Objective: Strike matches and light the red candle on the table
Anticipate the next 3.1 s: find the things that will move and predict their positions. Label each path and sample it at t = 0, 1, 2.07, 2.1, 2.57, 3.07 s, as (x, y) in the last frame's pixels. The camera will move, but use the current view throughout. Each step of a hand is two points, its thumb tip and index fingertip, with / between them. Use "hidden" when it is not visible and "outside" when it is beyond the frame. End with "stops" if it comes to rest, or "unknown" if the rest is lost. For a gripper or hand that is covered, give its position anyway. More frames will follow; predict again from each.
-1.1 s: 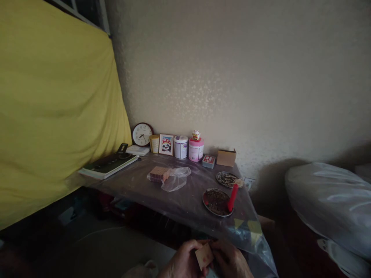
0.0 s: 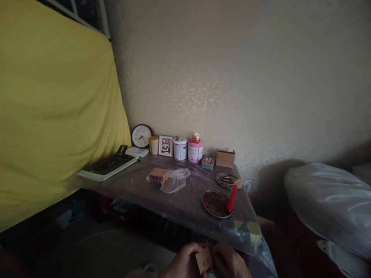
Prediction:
small brown matchbox: (204, 260) (202, 249) (199, 242) (199, 243) (199, 242) (200, 239)
left hand: (202, 246)/(211, 249) (198, 242)/(205, 228) (194, 238)/(199, 224) (194, 238)/(199, 224) (194, 237)/(197, 223) (194, 235)/(196, 223)
right hand: (214, 254)/(214, 263) (219, 244)/(220, 246) (217, 245)/(219, 247) (217, 245)/(219, 247) (217, 245)/(218, 245) (209, 255)/(210, 259)

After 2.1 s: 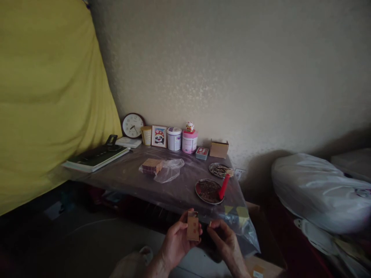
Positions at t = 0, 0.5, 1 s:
right hand: (209, 228)/(211, 230) (209, 228)/(210, 228) (202, 237)/(202, 241)

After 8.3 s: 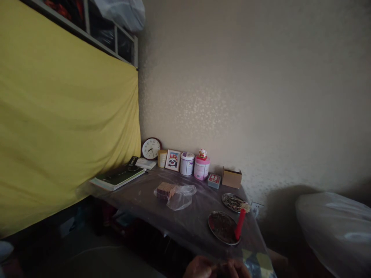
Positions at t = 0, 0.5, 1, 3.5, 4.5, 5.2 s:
wooden matchstick: hidden hidden hidden hidden (231, 264) (235, 256)

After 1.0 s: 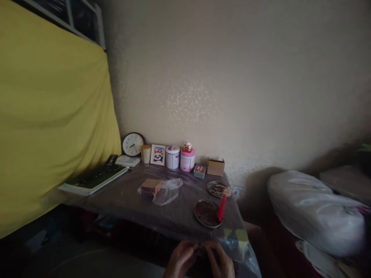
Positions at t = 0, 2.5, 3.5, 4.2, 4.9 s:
wooden matchstick: hidden hidden (213, 247) (217, 238) (217, 239)

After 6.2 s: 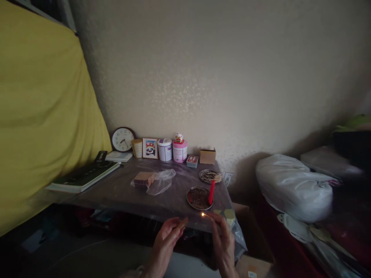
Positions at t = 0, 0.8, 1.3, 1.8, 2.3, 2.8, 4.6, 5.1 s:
small brown matchbox: (183, 223) (169, 226) (169, 225) (168, 224) (169, 224) (169, 224) hidden hidden
wooden matchstick: (206, 216) (213, 205) (216, 192) (218, 180) (217, 180) (218, 180) (221, 177) hidden
left hand: (178, 225)/(180, 220) (165, 227)/(165, 222) stops
right hand: (212, 220)/(210, 217) (219, 210)/(217, 209) (222, 196)/(220, 197) (223, 182)/(221, 183) (222, 182)/(220, 182) (222, 182)/(220, 182) (224, 176)/(224, 176) (207, 218)/(205, 221)

